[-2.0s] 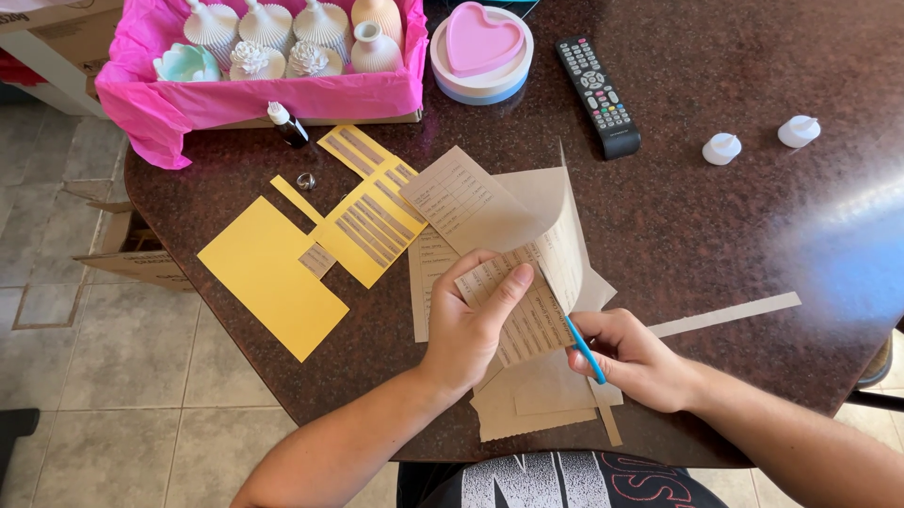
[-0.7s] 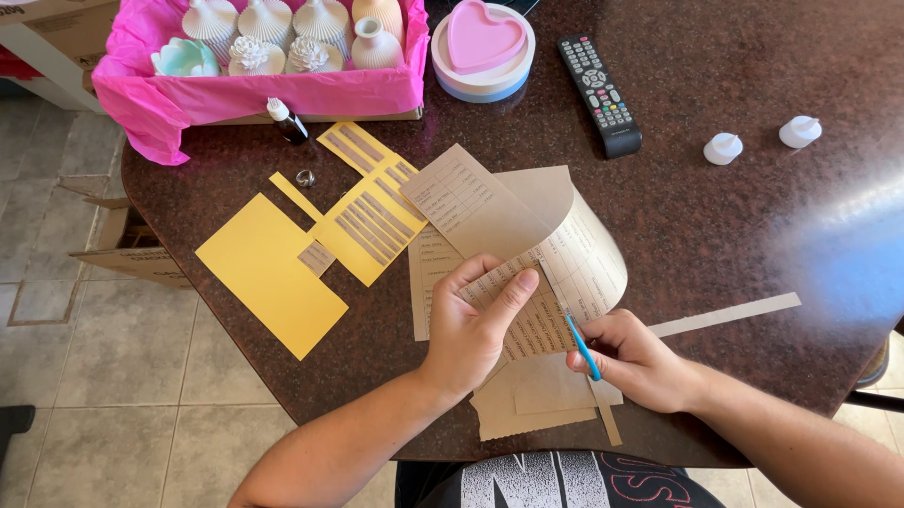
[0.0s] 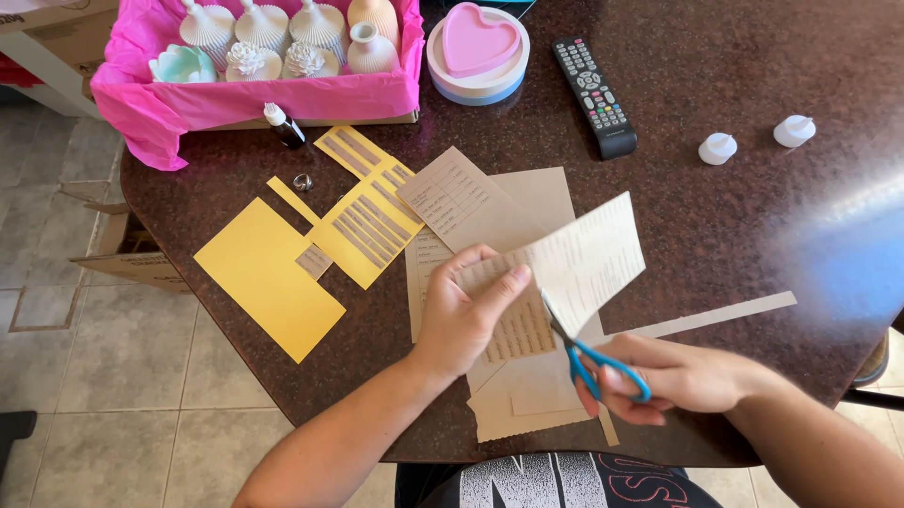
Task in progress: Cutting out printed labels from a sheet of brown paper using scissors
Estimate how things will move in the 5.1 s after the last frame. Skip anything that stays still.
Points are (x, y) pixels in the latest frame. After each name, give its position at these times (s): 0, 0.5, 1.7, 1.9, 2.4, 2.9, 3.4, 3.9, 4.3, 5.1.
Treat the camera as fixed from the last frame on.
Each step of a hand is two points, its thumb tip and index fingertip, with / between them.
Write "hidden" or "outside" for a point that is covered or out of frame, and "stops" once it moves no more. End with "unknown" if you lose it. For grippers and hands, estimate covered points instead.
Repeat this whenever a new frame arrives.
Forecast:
blue-handled scissors: (576, 349) (589, 339) (568, 320) (568, 321) (567, 319) (565, 317) (556, 284) (584, 270) (657, 221) (658, 225)
long printed brown label sheet: (565, 275) (568, 288) (579, 273) (579, 274) (580, 272) (582, 270) (582, 261) (631, 307) stops
small brown block of printed labels: hidden hidden hidden hidden hidden hidden hidden (530, 320) (557, 252) (555, 253)
left hand: (525, 279)/(516, 288) (531, 282)/(509, 275) (547, 284)/(537, 300) (547, 286)/(537, 301) (550, 282)/(536, 301) (542, 282)/(529, 301) (531, 259)/(519, 271) (559, 337)/(540, 250) (495, 244)/(486, 220) (502, 248)/(494, 229)
right hand: (606, 377)/(595, 420) (626, 365)/(622, 406) (564, 347)/(584, 370) (565, 346)/(581, 369) (564, 347)/(581, 369) (564, 345)/(579, 368) (573, 289)/(575, 342) (572, 303)/(587, 271) (613, 257)/(633, 240) (609, 257)/(632, 244)

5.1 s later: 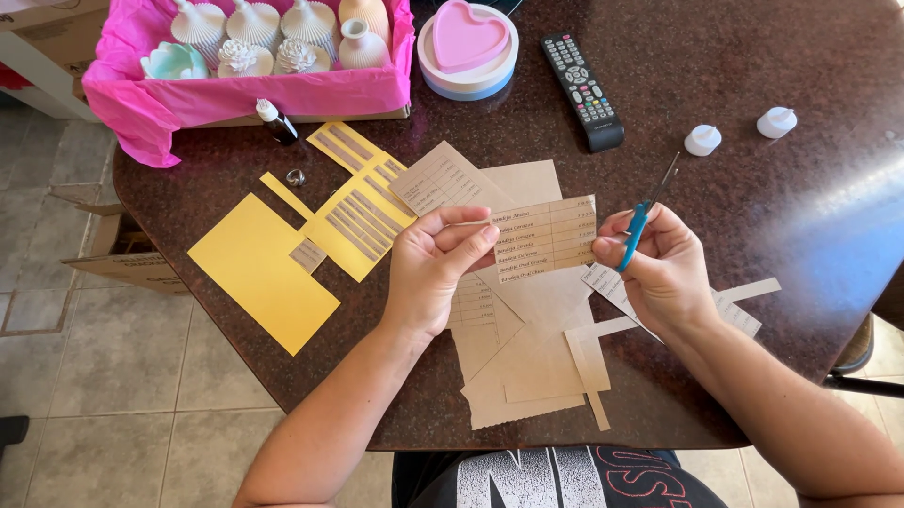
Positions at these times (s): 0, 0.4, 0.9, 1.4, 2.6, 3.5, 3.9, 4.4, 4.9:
blue-handled scissors: (644, 210) (645, 210) (648, 208) (650, 209) (649, 208) (648, 209) (647, 208) (609, 244) (613, 243)
small brown block of printed labels: (545, 238) (547, 236) (550, 233) (552, 230) (551, 229) (551, 230) (550, 232) (543, 273) (542, 253)
left hand: (493, 233)/(485, 215) (492, 233)/(487, 217) (496, 238)/(490, 221) (500, 243)/(493, 223) (500, 239)/(484, 230) (498, 240)/(483, 231) (496, 239)/(483, 231) (510, 253)/(502, 234) (549, 272)/(536, 256)
right hand: (597, 242)/(620, 229) (600, 240)/(623, 227) (602, 237)/(625, 226) (605, 235)/(627, 225) (603, 234)/(626, 224) (602, 238)/(627, 227) (601, 240)/(624, 226) (579, 273)/(602, 246) (577, 270)/(598, 252)

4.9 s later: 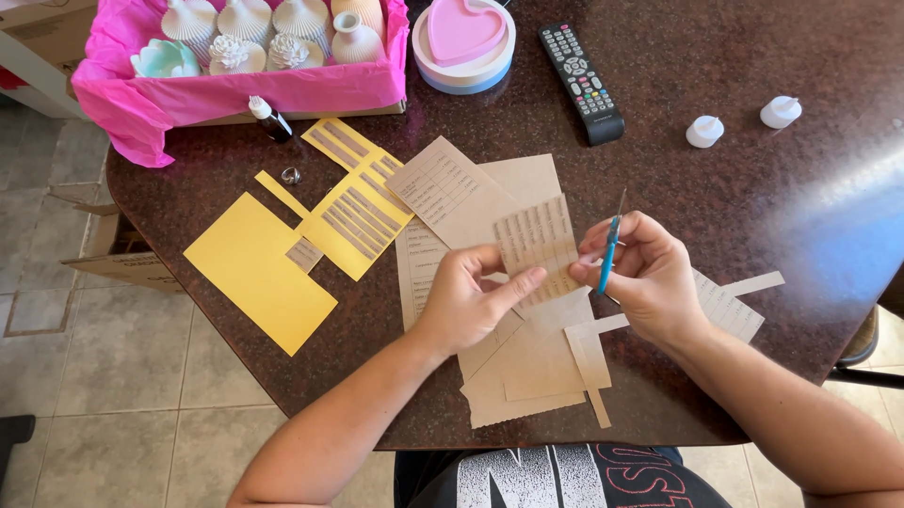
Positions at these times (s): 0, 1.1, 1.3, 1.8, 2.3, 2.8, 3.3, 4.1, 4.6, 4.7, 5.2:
blue-handled scissors: (613, 240) (551, 296) (551, 295) (550, 295) (549, 292) (548, 291) (548, 291) (551, 290) (554, 299) stops
small brown block of printed labels: (540, 251) (491, 216) (490, 217) (489, 216) (485, 215) (483, 214) (492, 225) (504, 236) (505, 249) (501, 259) (508, 269)
left hand: (547, 272)/(534, 254) (499, 235)/(499, 235) (498, 235)/(499, 235) (497, 234)/(499, 234) (493, 235)/(494, 234) (493, 234)/(493, 235) (507, 236)/(503, 239) (520, 246)/(518, 249) (525, 261)/(520, 252) (519, 260)/(514, 250) (498, 259)/(498, 268)
right hand: (576, 268)/(598, 249) (542, 322)/(554, 332) (542, 321)/(553, 332) (542, 321)/(554, 331) (542, 318)/(559, 334) (540, 317)/(567, 335) (537, 314)/(557, 335) (541, 311)/(556, 330) (538, 318)/(559, 334) (537, 326)/(559, 341) (539, 330)/(558, 343)

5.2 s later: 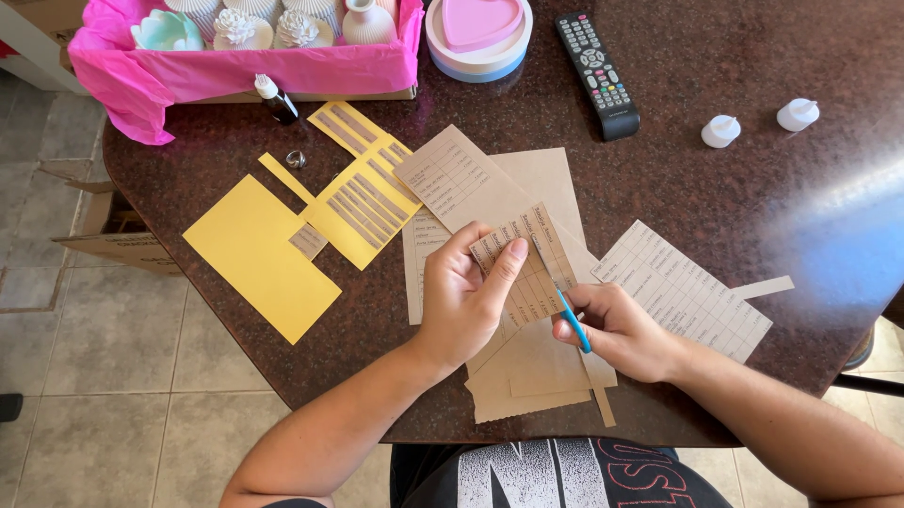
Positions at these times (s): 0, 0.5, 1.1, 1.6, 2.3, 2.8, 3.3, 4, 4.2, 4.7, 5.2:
blue-handled scissors: (564, 301) (563, 298) (562, 295) (561, 295) (568, 291) (567, 290) (570, 296) (561, 295) (562, 296) (571, 266) (599, 239)
small brown block of printed labels: (525, 262) (530, 267) (532, 271) (527, 281) (539, 289) (538, 289) (543, 292) (534, 300) (532, 300) (525, 246) (489, 221)
left hand: (516, 252)/(516, 261) (529, 248)/(523, 260) (533, 253)/(524, 271) (534, 248)/(535, 247) (550, 258)/(541, 276) (550, 259)/(542, 276) (536, 255)/(532, 256) (521, 250)/(517, 258) (524, 250)/(520, 255) (497, 206)/(497, 211) (450, 186)/(453, 192)
right hand: (551, 326)/(568, 340) (551, 326)/(568, 337) (554, 324)/(571, 335) (546, 324)/(559, 329) (559, 319)/(569, 332) (556, 315)/(572, 333) (553, 322)/(575, 337) (552, 321)/(571, 339) (552, 320)/(577, 338) (595, 244)/(566, 309) (600, 278)/(609, 248)

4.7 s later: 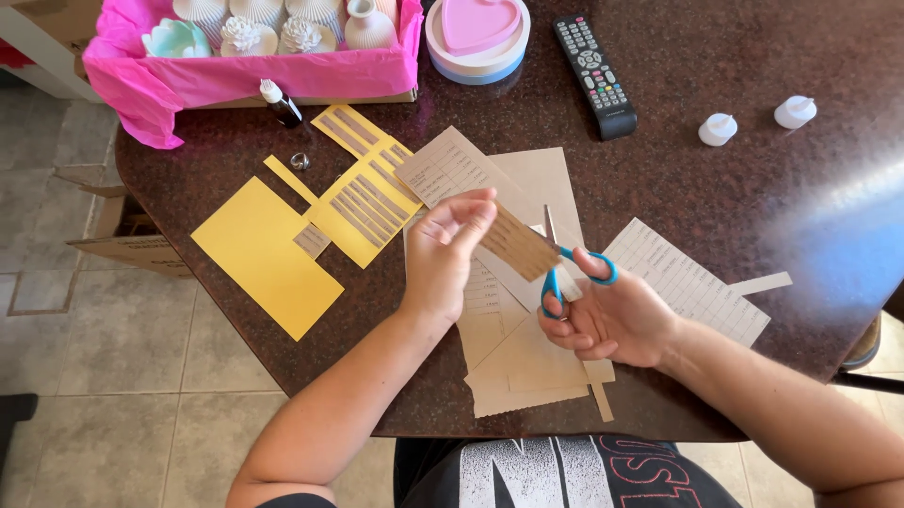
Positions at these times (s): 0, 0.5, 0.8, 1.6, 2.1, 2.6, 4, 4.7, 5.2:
blue-handled scissors: (564, 264) (591, 237) (552, 263) (642, 136) (624, 197) (641, 198) (668, 174) (562, 107) (704, 210)
small brown block of printed labels: (517, 244) (484, 221) (482, 231) (511, 212) (536, 208) (554, 206) (550, 204) (536, 137) (535, 139)
narrow printed label strip: (568, 286) (568, 286) (545, 259) (636, 172) (663, 161) stops
left hand: (490, 206)/(490, 210) (446, 187)/(449, 193) (451, 200)/(451, 197) (468, 197)/(465, 193) (492, 201)/(491, 202) (504, 216)/(501, 209) (501, 221)/(500, 214) (521, 328)/(504, 239) (607, 363)/(619, 299)
right hand: (587, 242)/(559, 306) (593, 275)/(601, 246) (581, 287)/(581, 249) (639, 171)/(668, 155) (581, 218)/(611, 198) (598, 215)/(629, 197) (611, 201)/(636, 188) (575, 130)/(589, 106) (686, 240)/(708, 236)

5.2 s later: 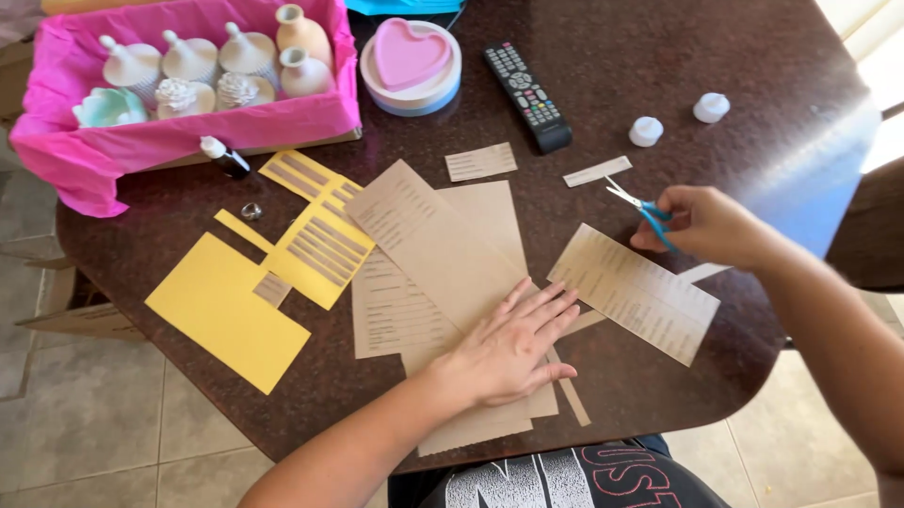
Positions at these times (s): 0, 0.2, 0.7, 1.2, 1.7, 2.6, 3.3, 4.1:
blue-handled scissors: (644, 210) (633, 221) (609, 223) (547, 258) (614, 219) (529, 372) (524, 345) (525, 306)
long printed brown label sheet: (633, 294) (644, 297) (640, 297) (594, 322) (501, 272) (455, 193) (448, 221) (449, 197)
left hand: (575, 371)/(578, 306) (584, 377)/(583, 308) (585, 384)/(581, 311) (516, 294)/(510, 286) (468, 261)/(475, 237) (449, 264)/(442, 212) (457, 253)/(463, 218) (464, 255)/(443, 186)
right hand: (632, 241)/(652, 234) (630, 250)/(642, 247) (609, 259)/(619, 236) (557, 290)/(557, 259) (583, 269)/(576, 259) (534, 422)/(564, 377) (521, 388)/(556, 354) (513, 340)/(529, 341)

